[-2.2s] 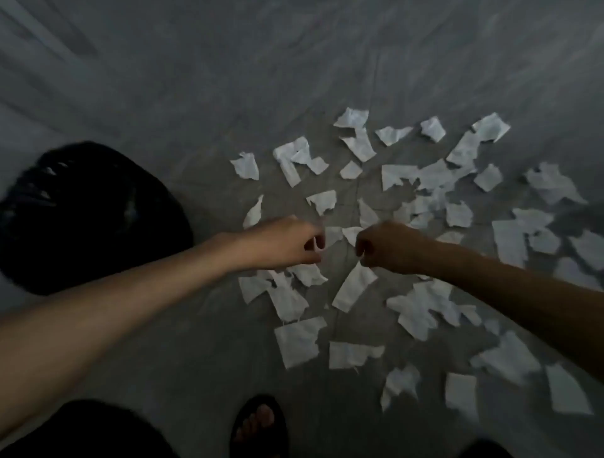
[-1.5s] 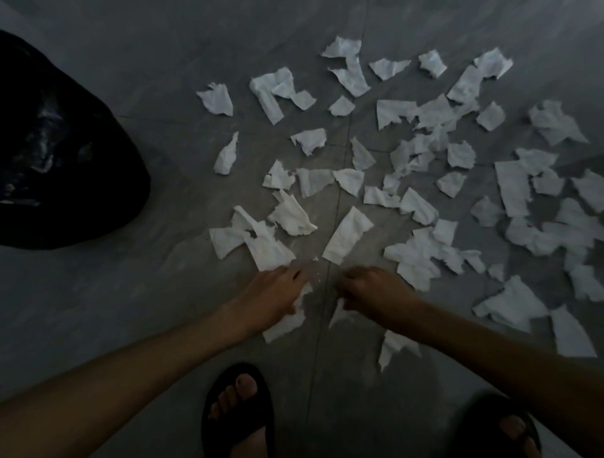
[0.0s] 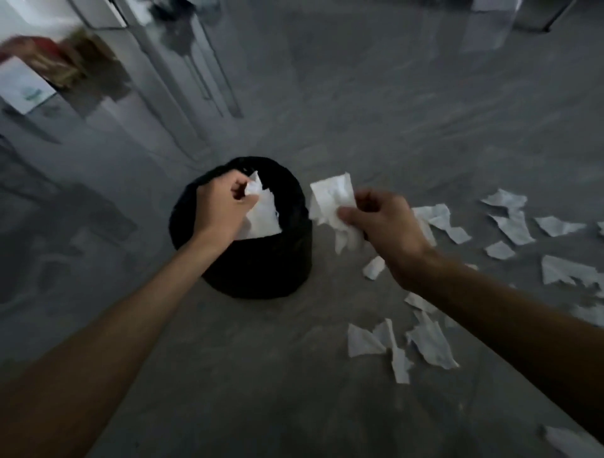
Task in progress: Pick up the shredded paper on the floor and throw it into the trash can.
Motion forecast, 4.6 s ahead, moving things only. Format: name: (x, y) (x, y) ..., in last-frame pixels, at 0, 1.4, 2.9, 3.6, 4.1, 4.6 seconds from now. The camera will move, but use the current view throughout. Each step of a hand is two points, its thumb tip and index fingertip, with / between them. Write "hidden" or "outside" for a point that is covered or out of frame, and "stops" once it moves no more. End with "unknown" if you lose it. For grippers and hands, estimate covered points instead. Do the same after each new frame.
ragged white paper scrap: (379, 344) (389, 346) (264, 199) hidden hidden hidden
creased white paper scrap: (432, 342) (437, 351) (341, 213) hidden hidden hidden
bunch of white paper scraps: (375, 268) (375, 268) (375, 268) (375, 268) (383, 258) (394, 245)
bunch of white paper scraps: hidden hidden (405, 316) (405, 316) (410, 326) (431, 304)
left hand: (254, 198)/(251, 190) (373, 343)/(370, 340) (261, 212)/(263, 208) (305, 202)/(310, 179) (385, 269)/(384, 247) (393, 244)/(392, 244)
right hand: (338, 211)/(338, 206) (447, 351)/(442, 348) (334, 211)/(337, 215) (372, 259)/(370, 250) (411, 323)/(403, 310) (427, 306)/(426, 301)

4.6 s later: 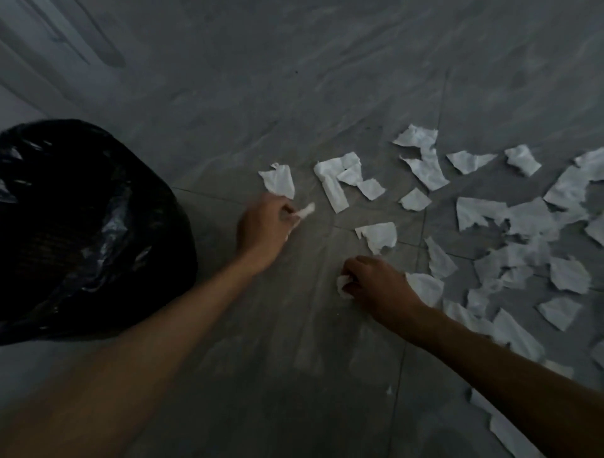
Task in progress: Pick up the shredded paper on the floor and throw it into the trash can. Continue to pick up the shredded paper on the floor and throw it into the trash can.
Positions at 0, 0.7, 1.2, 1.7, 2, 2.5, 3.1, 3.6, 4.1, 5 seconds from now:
trash can with black bag: (87, 229) (87, 229) (87, 229) (87, 229) (88, 235) (187, 241) (181, 242) stops
bunch of white paper scraps: (302, 213) (308, 217) (111, 174) hidden hidden hidden hidden hidden hidden hidden
bunch of white paper scraps: (345, 286) (367, 240) (244, 225) outside hidden hidden hidden hidden hidden hidden
bunch of white paper scraps: (338, 176) (338, 176) (338, 176) (338, 176) (338, 176) (338, 176) (338, 176) (338, 176) (340, 172) (400, 180)
bunch of small white paper scraps: (415, 200) (415, 200) (415, 200) (415, 200) (415, 200) (415, 200) (415, 200) (415, 200) (444, 251) (451, 236)
left hand: (297, 216)/(295, 215) (304, 218)/(303, 213) (105, 178)/(103, 168) (27, 241)/(10, 208) (21, 230)/(20, 200) (153, 226)/(155, 197) (435, 196)/(432, 170) (396, 227)/(392, 217) (380, 194)/(375, 187) (409, 181)/(408, 184)
right hand: (345, 284)/(343, 277) (370, 239)/(371, 235) (258, 215)/(270, 220) (29, 207)/(35, 192) (108, 204)/(141, 174) (247, 223)/(252, 218) (523, 221)/(511, 213) (428, 215)/(425, 191) (446, 247)/(441, 242) (458, 228)/(456, 224)

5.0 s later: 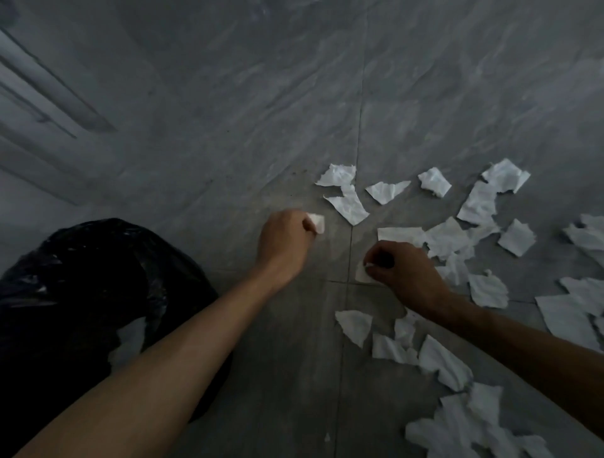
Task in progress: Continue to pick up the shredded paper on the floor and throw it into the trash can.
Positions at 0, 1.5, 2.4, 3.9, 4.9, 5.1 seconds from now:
bunch of large white paper scraps: (445, 432) (445, 432) (430, 448) (367, 309) hidden hidden
left hand: (313, 228)/(315, 230) (328, 331)/(336, 303) (437, 454)/(437, 448) (347, 337)/(356, 331) (66, 312)/(80, 279) (266, 314)/(271, 284)
right hand: (366, 265)/(363, 262) (416, 367)/(400, 361) outside (459, 378)/(462, 377) (178, 298)/(172, 268) (373, 346)/(355, 336)

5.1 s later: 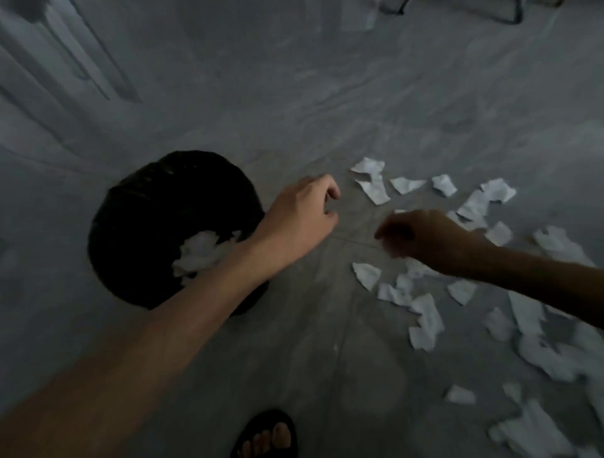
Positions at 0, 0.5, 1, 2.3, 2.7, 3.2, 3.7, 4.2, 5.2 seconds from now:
bunch of white paper scraps: (366, 275) (374, 274) (376, 289) (400, 289) (398, 254) (233, 167) hidden hidden hidden
bunch of white paper scraps: (426, 322) (426, 322) (426, 322) (432, 337) (413, 333) (313, 223) (214, 222) hidden hidden
bunch of small white paper scraps: (512, 391) (512, 391) (512, 391) (512, 391) (512, 391) (512, 391) (512, 391) (512, 391) (515, 405)
bunch of large white paper scraps: (533, 432) (533, 432) (533, 432) (533, 432) (533, 432) (533, 432) (533, 432) (533, 432) outside
left hand: (338, 213)/(343, 197) (381, 284)/(384, 260) (386, 290)/(382, 285) (406, 291)/(404, 286) (407, 251)/(405, 246) (221, 159)/(217, 152) (171, 230)/(170, 207) (369, 205)/(375, 192) (517, 405)/(519, 400)
right hand: (394, 256)/(383, 249) (453, 378)/(446, 371) (442, 373)/(432, 353) (440, 326)/(439, 317) (416, 321)/(418, 321) (304, 212)/(309, 217) (203, 196)/(209, 189) (407, 243)/(396, 244) outside

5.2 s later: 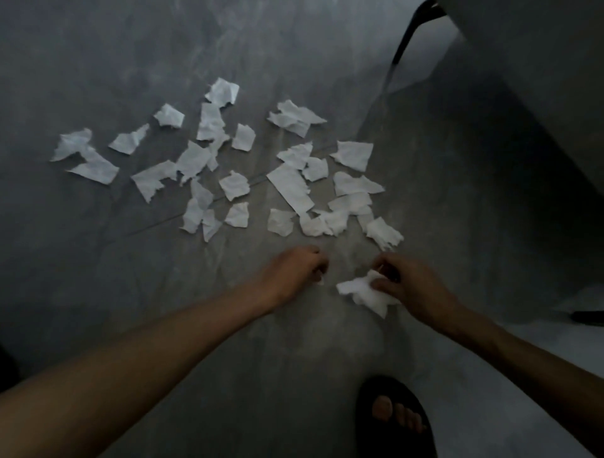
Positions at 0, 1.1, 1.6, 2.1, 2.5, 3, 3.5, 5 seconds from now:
bunch of small white paper scraps: (319, 279) (280, 223) outside outside hidden hidden hidden hidden
bunch of large white paper scraps: (369, 292) (332, 270) (33, 221) outside outside hidden hidden hidden
bunch of white paper scraps: (237, 215) (237, 215) (237, 215) (237, 215) (237, 215) (237, 215) (243, 214) (241, 189)
bunch of white paper scraps: (383, 233) (383, 233) (383, 233) (383, 233) (383, 233) (383, 233) (346, 251) (343, 217)
left hand: (319, 278)/(321, 272) (274, 219)/(274, 215) outside outside outside (19, 215)/(32, 184) (240, 226)/(242, 198) (242, 189)/(236, 178)
right hand: (373, 288)/(374, 275) (333, 258)/(340, 258) (42, 205)/(67, 210) outside outside (118, 215)/(103, 215) (343, 262)/(342, 247) (342, 204)/(342, 206)

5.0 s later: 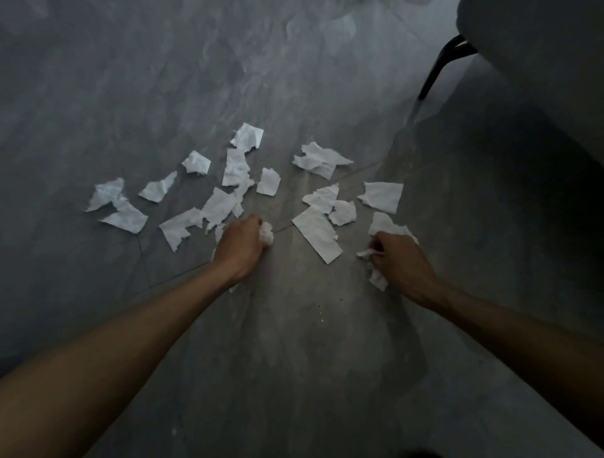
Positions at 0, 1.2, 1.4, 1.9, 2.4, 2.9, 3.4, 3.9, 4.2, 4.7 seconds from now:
bunch of white paper scraps: (265, 233) outside outside hidden hidden hidden hidden hidden hidden hidden
bunch of white paper scraps: (375, 267) hidden outside hidden hidden hidden hidden hidden hidden hidden
bunch of white paper scraps: (180, 226) (180, 226) (180, 226) (180, 226) (180, 226) (187, 220) (167, 242) (152, 232) (141, 240) outside
bunch of white paper scraps: (215, 269) (215, 269) (215, 269) (215, 269) (215, 269) (215, 258) (222, 257) (227, 233) (218, 214) (117, 238)
left hand: (266, 236)/(260, 225) outside outside outside (72, 291)/(81, 271) (186, 230)/(178, 213) (162, 239)/(154, 245) (147, 224)/(140, 237) (136, 230)/(126, 236) outside
right hand: (373, 250)/(373, 253) outside outside outside (213, 282)/(200, 262) (230, 279)/(219, 271) (225, 253)/(216, 248) (220, 221)/(219, 218) (214, 196)/(213, 191) (111, 227)/(114, 225)

